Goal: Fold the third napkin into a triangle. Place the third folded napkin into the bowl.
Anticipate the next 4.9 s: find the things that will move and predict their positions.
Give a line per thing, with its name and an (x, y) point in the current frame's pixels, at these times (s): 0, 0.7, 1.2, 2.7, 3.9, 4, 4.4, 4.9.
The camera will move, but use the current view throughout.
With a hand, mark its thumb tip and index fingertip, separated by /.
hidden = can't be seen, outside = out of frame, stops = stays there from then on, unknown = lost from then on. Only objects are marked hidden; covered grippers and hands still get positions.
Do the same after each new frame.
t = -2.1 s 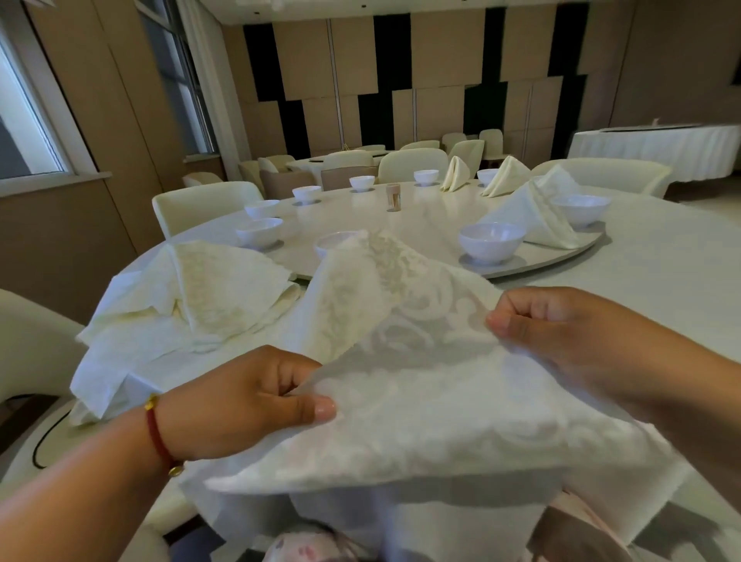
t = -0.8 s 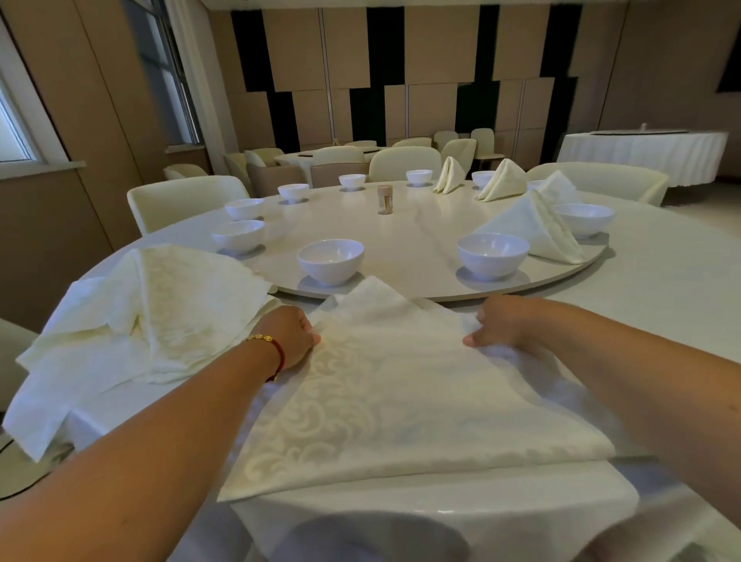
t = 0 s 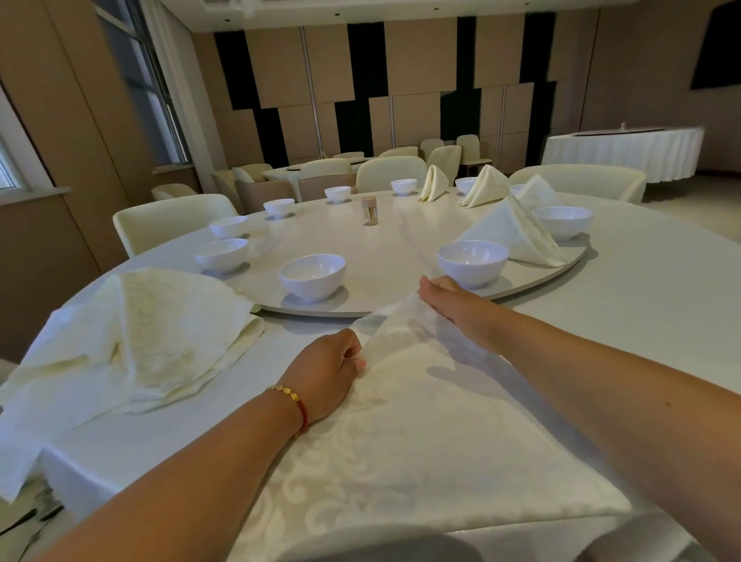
cream patterned cloth napkin: (423, 429) (441, 450) (441, 450) (430, 446) (402, 363) (397, 365) (401, 359) (418, 377)
left hand: (359, 355)/(355, 359) (381, 358)/(376, 365) (353, 352)/(350, 361) (353, 352)/(349, 350) (337, 319)/(317, 317) (351, 317)/(325, 297) (405, 400)/(394, 360) (322, 410)/(324, 368)
right hand: (418, 276)/(416, 294) (435, 325)/(438, 308) (436, 332)/(447, 319) (436, 332)/(455, 330) (408, 384)/(423, 352) (408, 384)/(420, 345) (402, 379)/(414, 345) (530, 394)/(532, 355)

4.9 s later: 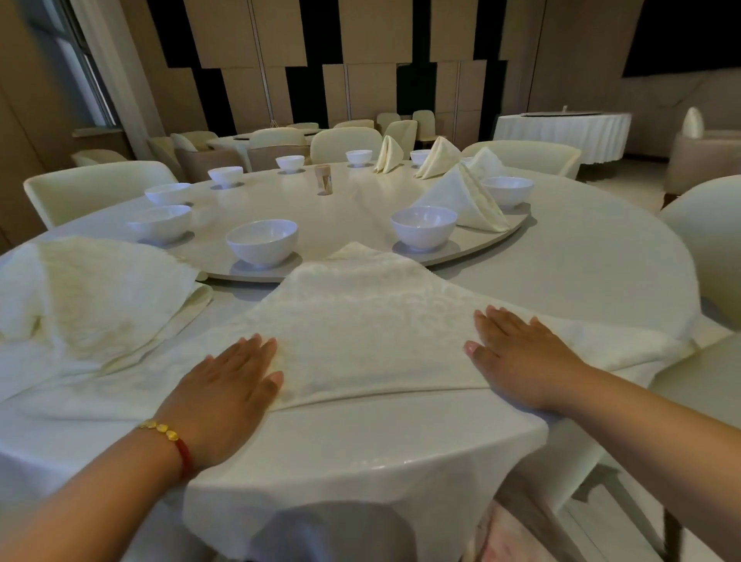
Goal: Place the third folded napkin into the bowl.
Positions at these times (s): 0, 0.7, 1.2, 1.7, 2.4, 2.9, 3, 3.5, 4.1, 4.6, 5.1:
cream patterned cloth napkin: (370, 334) (360, 329) (337, 334) (334, 334) (325, 366) (332, 392) (338, 392) (333, 385) (331, 382) (334, 360) (349, 359)
left hand: (275, 369)/(277, 329) (204, 380)/(210, 340) (101, 430)/(114, 411) (73, 391)/(84, 390) (148, 300)/(142, 317) (249, 312)/(222, 323) (260, 310)/(238, 320) (277, 303)/(250, 308) (280, 302)/(276, 303) (275, 305)/(286, 299) (290, 314)/(284, 296)
right hand: (472, 343)/(476, 310) (239, 422)/(270, 351) (236, 428)/(263, 355) (189, 402)/(209, 383) (189, 437)/(228, 451) (306, 328)/(303, 341) (308, 326)/(303, 337) (309, 323)/(302, 335) (306, 328)/(300, 333) (222, 412)/(222, 406) (299, 513)/(233, 448)

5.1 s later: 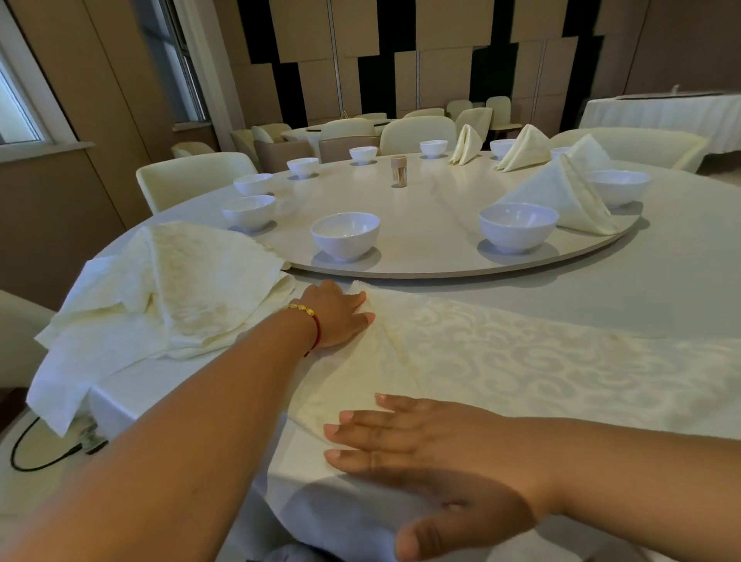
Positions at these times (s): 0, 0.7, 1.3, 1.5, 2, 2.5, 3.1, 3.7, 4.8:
cream patterned cloth napkin: (434, 365) (442, 383) (454, 384) (452, 382) (446, 383) (419, 388) (415, 393) (408, 383) (411, 390)
left hand: (369, 310)/(362, 291) (375, 311)/(359, 288) (374, 309)/(358, 286) (373, 309)/(358, 286) (373, 308)/(358, 284) (372, 309)/(357, 287) (370, 309)/(357, 287) (354, 308)/(353, 288) (373, 312)/(370, 295)
right hand: (401, 534)/(323, 445) (453, 313)/(473, 295) (617, 348)/(657, 342) (685, 361)/(729, 352) (612, 219)/(604, 256) (403, 283)/(415, 293) (379, 315)/(409, 309) (388, 295)/(399, 293) (365, 394)/(331, 361)

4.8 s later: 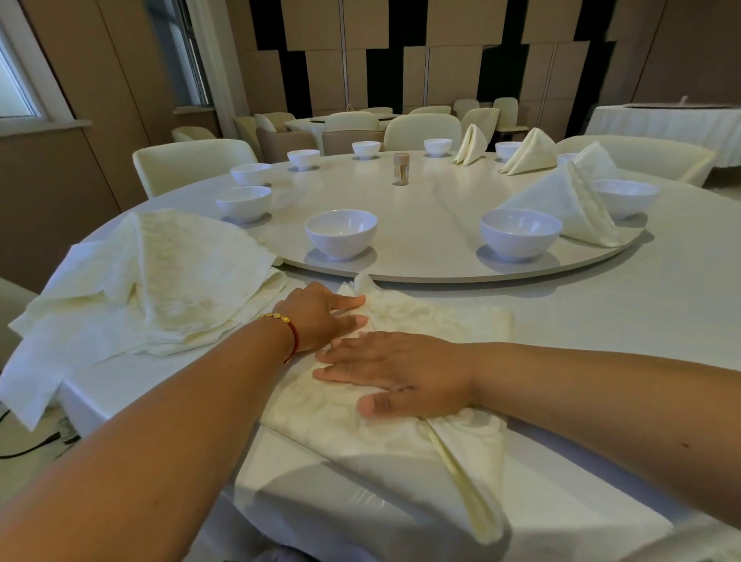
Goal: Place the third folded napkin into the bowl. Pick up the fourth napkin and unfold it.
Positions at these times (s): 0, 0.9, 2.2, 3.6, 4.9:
cream patterned cloth napkin: (399, 400) (391, 391) (442, 119) (452, 419) (475, 418)
left hand: (365, 315)/(364, 297) (342, 330)/(366, 295) (393, 64)/(355, 80) (426, 395)/(397, 382) (452, 411)/(461, 368)
right hand: (351, 406)/(317, 366) (411, 308)/(410, 293) (510, 65)/(526, 91) (507, 390)/(548, 400) (407, 326)/(412, 331)

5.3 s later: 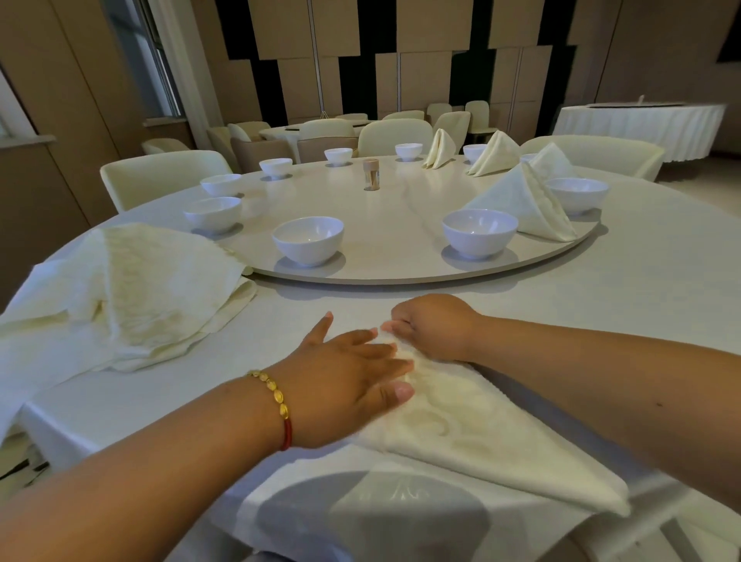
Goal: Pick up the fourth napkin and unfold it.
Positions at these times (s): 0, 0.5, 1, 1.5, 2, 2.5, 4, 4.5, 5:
cream patterned cloth napkin: (440, 411) (433, 403) (428, 423) (420, 422) (416, 434) (409, 359) (381, 350) (386, 348) (377, 365)
left hand: (406, 383)/(417, 355) (455, 429)/(415, 353) (458, 429)/(424, 347) (446, 442)/(411, 353) (414, 558)/(443, 428) (398, 342)/(370, 392) (391, 353)/(363, 310) (397, 368)/(358, 316) (363, 346)/(349, 311)
right hand: (385, 320)/(412, 337) (472, 347)/(471, 336) (410, 396)/(392, 340) (433, 419)/(401, 354) (423, 404)/(404, 358) (457, 329)/(444, 377) (407, 325)/(417, 335) (384, 288)/(398, 283) (374, 345)/(362, 323)

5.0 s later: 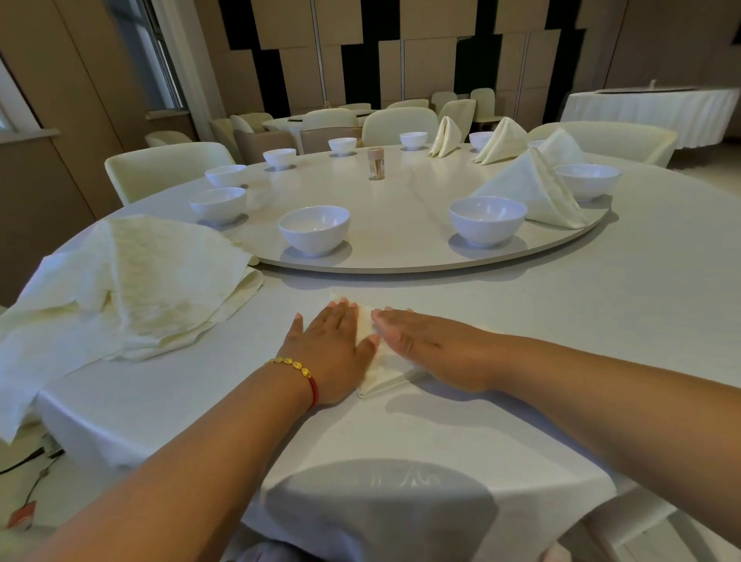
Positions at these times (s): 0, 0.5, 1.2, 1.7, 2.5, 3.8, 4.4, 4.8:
cream patterned cloth napkin: (386, 353) (397, 346) (398, 342) (389, 335) (441, 224) (416, 211) stops
left hand: (372, 335)/(357, 300) (363, 329)/(349, 296) (355, 320)/(349, 294) (373, 373)/(376, 360) (334, 209)/(358, 233) (411, 198)/(419, 194) (405, 201)/(419, 220) (393, 249)/(374, 287)
right hand: (383, 333)/(370, 311) (436, 367)/(413, 315) (399, 406)/(385, 333) (400, 404)/(384, 334) (447, 189)/(449, 208) (422, 225)/(438, 201) (426, 223)/(431, 231) (427, 214)/(435, 212)

